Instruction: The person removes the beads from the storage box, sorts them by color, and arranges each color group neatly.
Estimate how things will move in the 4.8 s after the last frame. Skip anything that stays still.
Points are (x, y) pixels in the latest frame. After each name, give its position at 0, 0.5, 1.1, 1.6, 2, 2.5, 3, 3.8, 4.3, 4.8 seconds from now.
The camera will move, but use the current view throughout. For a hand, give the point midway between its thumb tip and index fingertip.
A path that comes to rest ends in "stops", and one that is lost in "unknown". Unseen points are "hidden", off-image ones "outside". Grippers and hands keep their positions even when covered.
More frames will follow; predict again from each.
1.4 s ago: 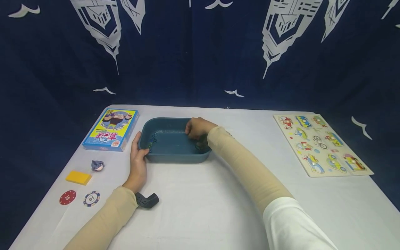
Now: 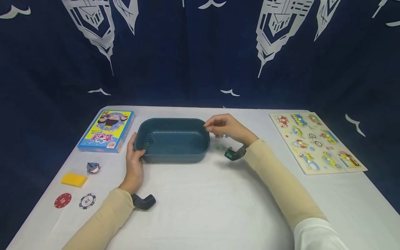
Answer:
green glass bead: (206, 128) (231, 142) (236, 148) stops
blue glass bead: hidden hidden hidden hidden hidden hidden hidden hidden (150, 143) (158, 133)
right hand: (211, 129) (237, 142) (241, 148) (241, 149) (239, 141) (216, 123) (180, 126) (156, 139) (157, 143) (163, 133)

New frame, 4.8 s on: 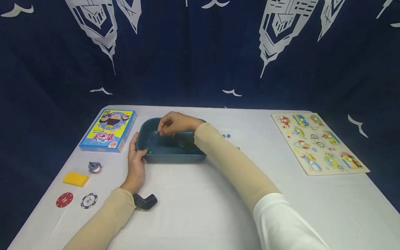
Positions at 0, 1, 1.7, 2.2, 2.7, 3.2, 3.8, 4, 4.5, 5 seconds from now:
blue glass bead: (160, 133) (231, 122) (233, 135) stops
right hand: (166, 133) (236, 123) (240, 135) (240, 136) (240, 131) (232, 119) (187, 121) (175, 124) (161, 133) (160, 137)

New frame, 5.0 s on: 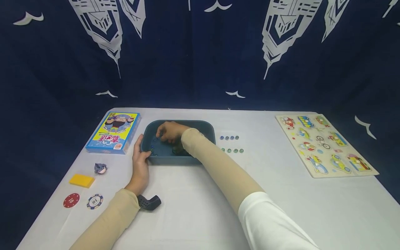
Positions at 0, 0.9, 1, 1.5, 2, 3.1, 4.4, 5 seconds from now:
blue glass bead: (157, 138) (173, 130) (179, 127) (223, 123) (244, 127) (242, 137) hidden (242, 137)
right hand: (163, 139) (179, 131) (185, 129) (228, 125) (249, 129) (248, 137) (186, 130) (162, 139)

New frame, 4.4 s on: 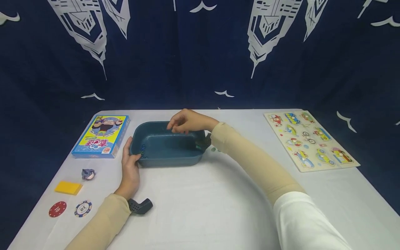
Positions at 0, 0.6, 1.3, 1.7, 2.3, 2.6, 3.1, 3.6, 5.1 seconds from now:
blue glass bead: hidden hidden (145, 146) (150, 138) (191, 120) (216, 119) (237, 127) (237, 134) hidden
right hand: (175, 130) (151, 140) (152, 146) (156, 139) (196, 122) (221, 121) (241, 128) (243, 134) (191, 121)

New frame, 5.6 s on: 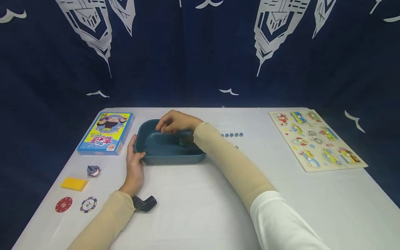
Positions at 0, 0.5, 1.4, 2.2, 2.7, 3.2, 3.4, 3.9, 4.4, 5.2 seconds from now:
blue glass bead: hidden hidden (153, 140) (205, 128) (237, 123) (248, 130) (247, 132) stops
right hand: (164, 131) (153, 144) (159, 140) (210, 128) (240, 124) (252, 131) (252, 133) (252, 134) (251, 127) (205, 129)

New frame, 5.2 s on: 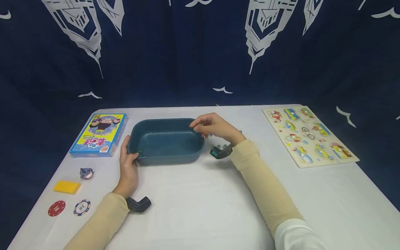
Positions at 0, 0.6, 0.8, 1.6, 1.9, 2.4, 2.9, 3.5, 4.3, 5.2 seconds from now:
green glass bead: hidden hidden hidden (163, 153) (168, 148) (201, 139) (231, 139) (236, 144) stops
right hand: (197, 129) (164, 150) (165, 152) (168, 154) (174, 148) (206, 140) (236, 141) (241, 145) (238, 138) (175, 142)

